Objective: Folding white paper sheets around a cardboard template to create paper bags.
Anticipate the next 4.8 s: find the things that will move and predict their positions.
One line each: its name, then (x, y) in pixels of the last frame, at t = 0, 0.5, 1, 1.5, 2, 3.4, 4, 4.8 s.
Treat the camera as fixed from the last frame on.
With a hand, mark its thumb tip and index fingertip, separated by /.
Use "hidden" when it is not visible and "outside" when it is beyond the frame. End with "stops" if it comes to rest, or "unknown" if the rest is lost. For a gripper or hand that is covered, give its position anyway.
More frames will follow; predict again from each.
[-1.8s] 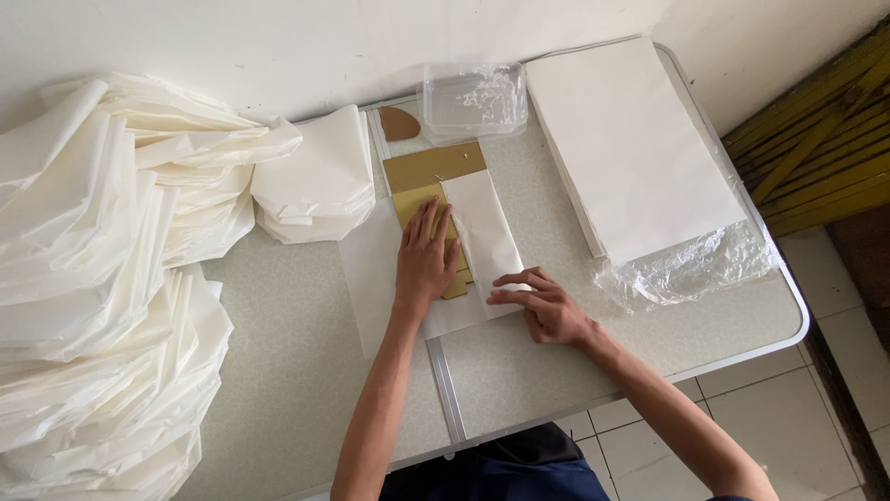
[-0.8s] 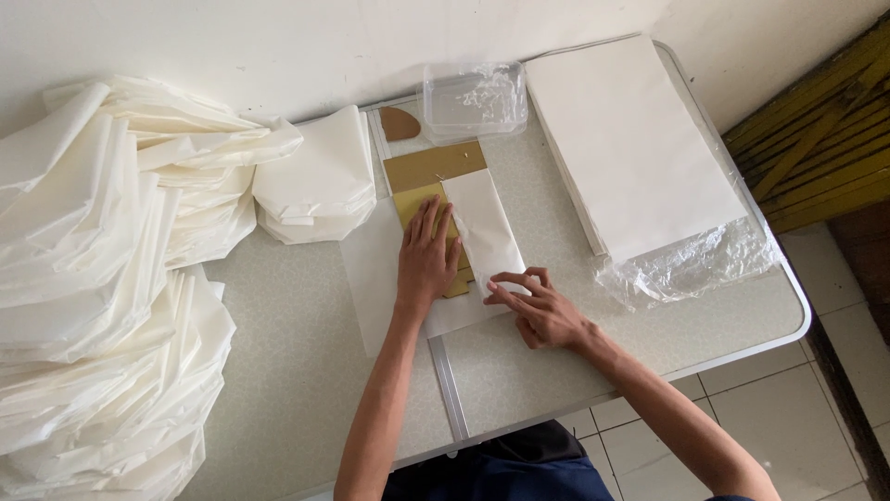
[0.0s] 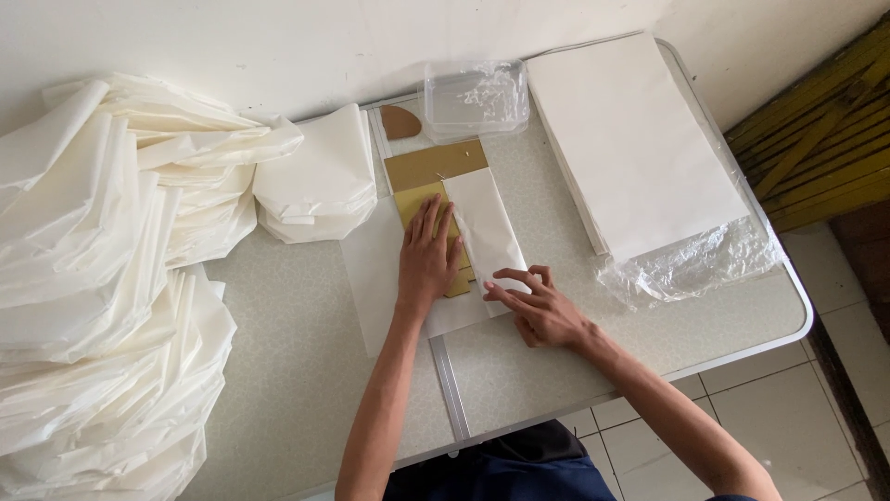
white paper sheet: (445, 260) (445, 261) (443, 264) (450, 268) (453, 268) (469, 258) (470, 259) (458, 265)
left hand: (460, 239)/(453, 205) (460, 239)/(453, 205) (452, 238)/(447, 207) (406, 232)/(406, 212) (397, 260)/(376, 252) (451, 221)/(432, 179) (451, 209)/(441, 185) (392, 173)/(401, 203)
right hand: (522, 310)/(485, 286) (529, 318)/(489, 297) (498, 228)/(479, 193) (488, 235)/(479, 199) (489, 236)/(481, 199) stops

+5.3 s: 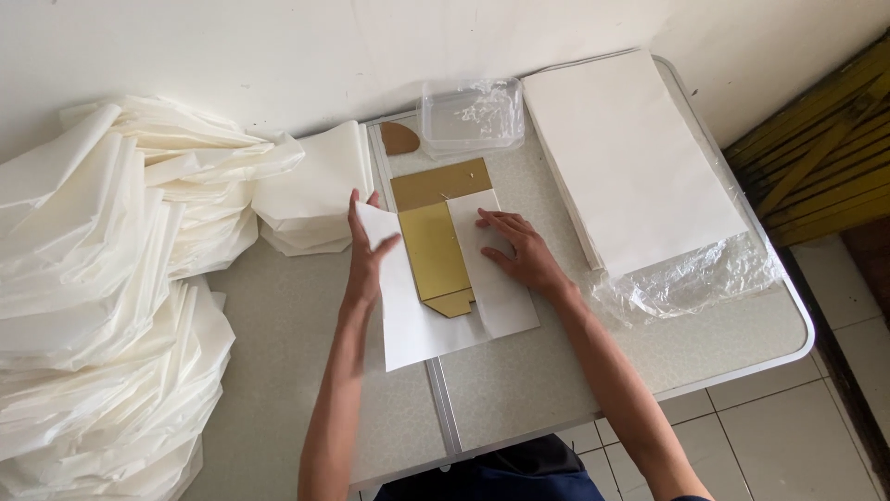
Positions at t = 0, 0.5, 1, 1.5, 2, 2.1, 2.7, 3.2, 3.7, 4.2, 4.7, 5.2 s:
white paper sheet: (445, 278) (444, 281) (464, 273) stops
left hand: (403, 231)/(355, 190) (381, 280)/(353, 240) (438, 262)/(417, 222) (463, 254)/(438, 223) (463, 244)/(442, 223) (467, 243)/(442, 219) (464, 246)/(446, 212) (466, 246)/(449, 211) (466, 248)/(448, 212) (467, 247)/(453, 212) (482, 291)/(466, 248) (483, 318)/(459, 250)

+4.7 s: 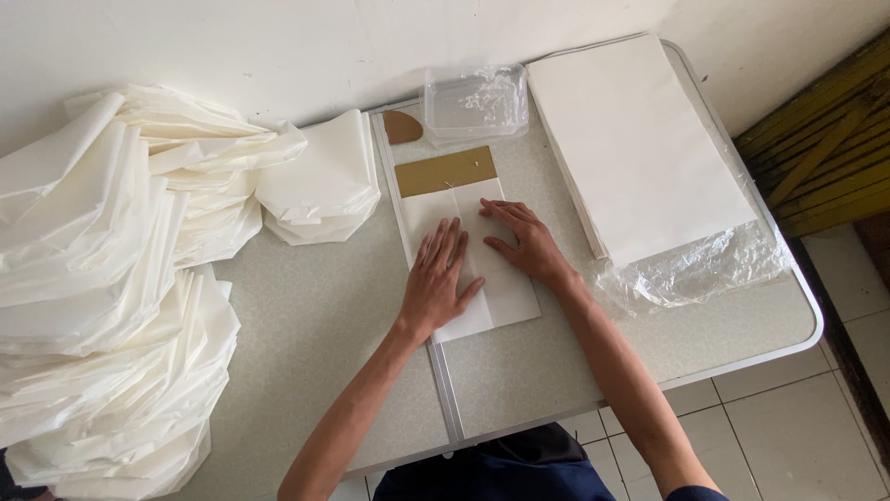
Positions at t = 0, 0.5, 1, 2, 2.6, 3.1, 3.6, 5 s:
left hand: (485, 280)/(469, 237) (485, 307)/(462, 239) (486, 322)/(462, 238) (483, 327)/(463, 240) (487, 323)/(463, 238) (475, 257)/(456, 220) (432, 196)/(422, 194) (438, 193)/(430, 193)
right hand: (485, 239)/(482, 203) (484, 239)/(479, 204) (485, 239)/(478, 205) (487, 240)/(478, 207) (486, 241)/(479, 207) (484, 242)/(478, 209) (471, 269)/(472, 213) (471, 269)/(470, 215)

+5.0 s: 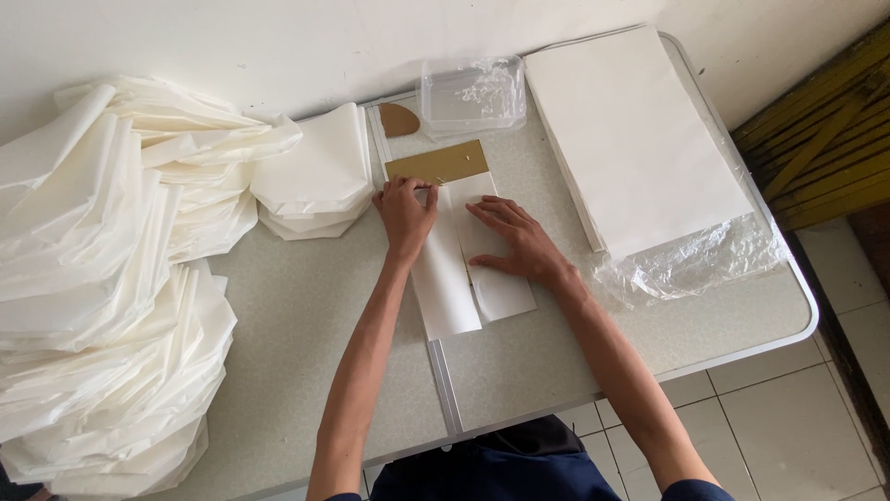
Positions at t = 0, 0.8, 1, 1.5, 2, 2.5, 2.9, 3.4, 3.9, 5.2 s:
left hand: (435, 187)/(428, 187) (402, 174)/(408, 179) (418, 173)/(419, 174) (435, 185)/(427, 184) (433, 185)/(428, 184) (433, 185)/(426, 184) (434, 188)/(431, 182) (461, 217)/(441, 192) (461, 229)/(442, 192) (487, 319)/(461, 238)
right hand: (470, 263)/(468, 209) (475, 289)/(460, 212) stops

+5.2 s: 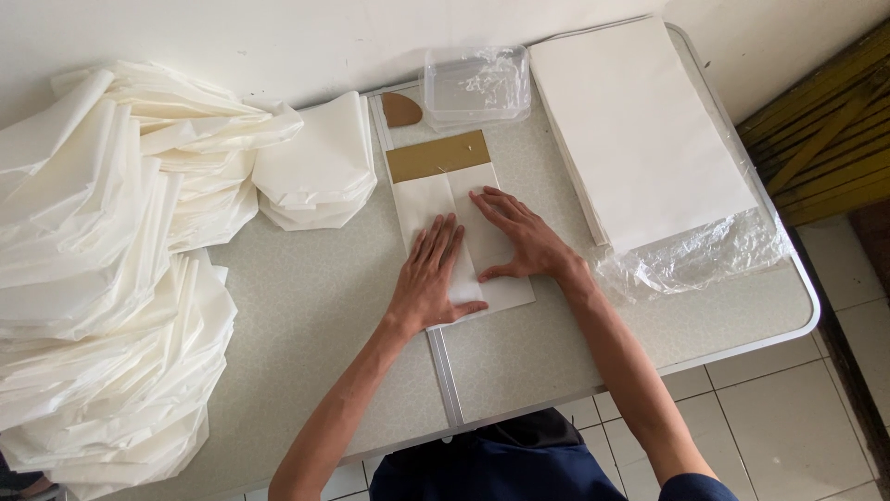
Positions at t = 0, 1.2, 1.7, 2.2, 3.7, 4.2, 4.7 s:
left hand: (489, 311)/(463, 230) (486, 318)/(460, 229) (424, 181)/(418, 169) (439, 180)/(436, 178) (442, 177)/(439, 174) (441, 177)/(438, 173) (456, 211)/(443, 176)

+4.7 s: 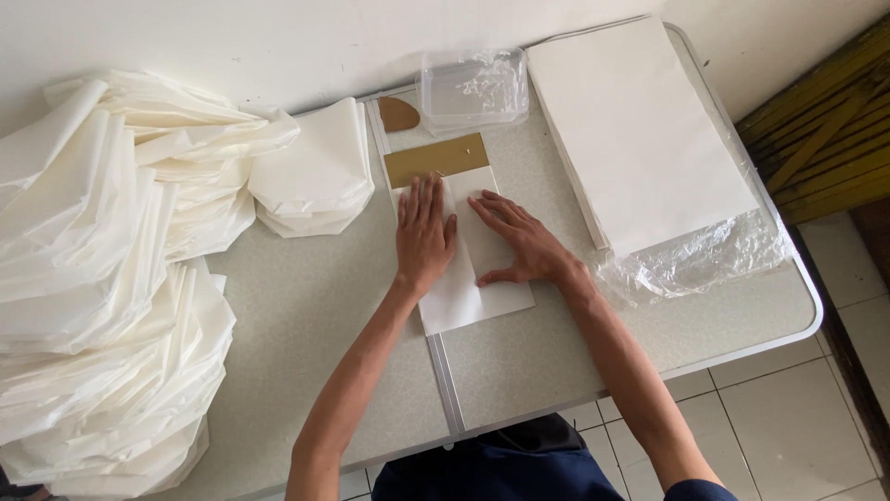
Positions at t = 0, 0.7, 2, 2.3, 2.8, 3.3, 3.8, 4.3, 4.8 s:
left hand: (454, 216)/(441, 181) (474, 239)/(446, 184) (463, 210)/(438, 176) (453, 204)/(438, 174) (440, 178)/(426, 153) (452, 186)/(419, 149) (453, 186)/(424, 157) (412, 238)/(406, 213) (414, 247)/(397, 234)
right hand: (478, 288)/(468, 202) (479, 289)/(467, 202) (483, 254)/(469, 201) (481, 249)/(475, 196) (472, 241)/(482, 177) (448, 194)/(486, 135) (465, 328)/(479, 235) (488, 221)/(501, 172) (491, 221)/(503, 177)

